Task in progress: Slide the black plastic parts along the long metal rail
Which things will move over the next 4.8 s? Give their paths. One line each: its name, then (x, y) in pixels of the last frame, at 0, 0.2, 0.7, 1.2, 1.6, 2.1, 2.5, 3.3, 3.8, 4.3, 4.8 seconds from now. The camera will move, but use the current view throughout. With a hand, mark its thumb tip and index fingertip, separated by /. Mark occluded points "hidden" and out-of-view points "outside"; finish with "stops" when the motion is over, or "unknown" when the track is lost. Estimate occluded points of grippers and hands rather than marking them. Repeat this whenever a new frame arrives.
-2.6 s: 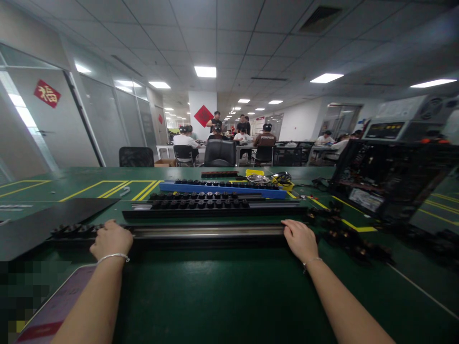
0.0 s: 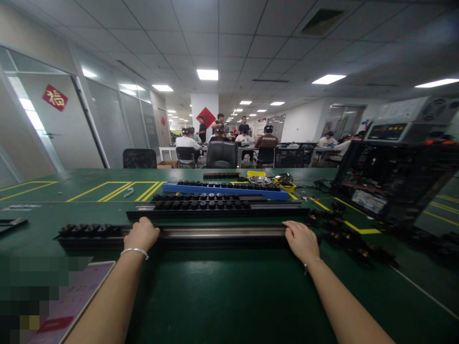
small black plastic slider part: hidden hidden hidden hidden hidden (184, 227) (190, 228) (201, 229) (207, 230) (210, 230) (213, 230)
left hand: (157, 228)/(147, 223) (159, 228)/(150, 223) (165, 228)/(157, 223) (171, 228)/(165, 225) (177, 228)/(171, 224) (186, 228)/(180, 224) (191, 228)/(185, 224) (202, 231)/(198, 225) (205, 232)/(203, 227) (208, 234)/(207, 227) (210, 235)/(210, 227)

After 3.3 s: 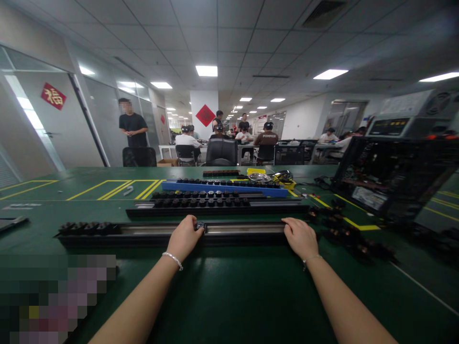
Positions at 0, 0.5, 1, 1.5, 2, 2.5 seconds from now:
small black plastic slider part: (200, 226) (206, 228) (209, 228) (212, 228) (215, 228) (220, 228)
left hand: (201, 228)/(197, 222) (204, 230)/(201, 224) (206, 231)/(205, 225) (208, 233)/(208, 225) (209, 233)/(211, 224) (213, 238)/(216, 225)

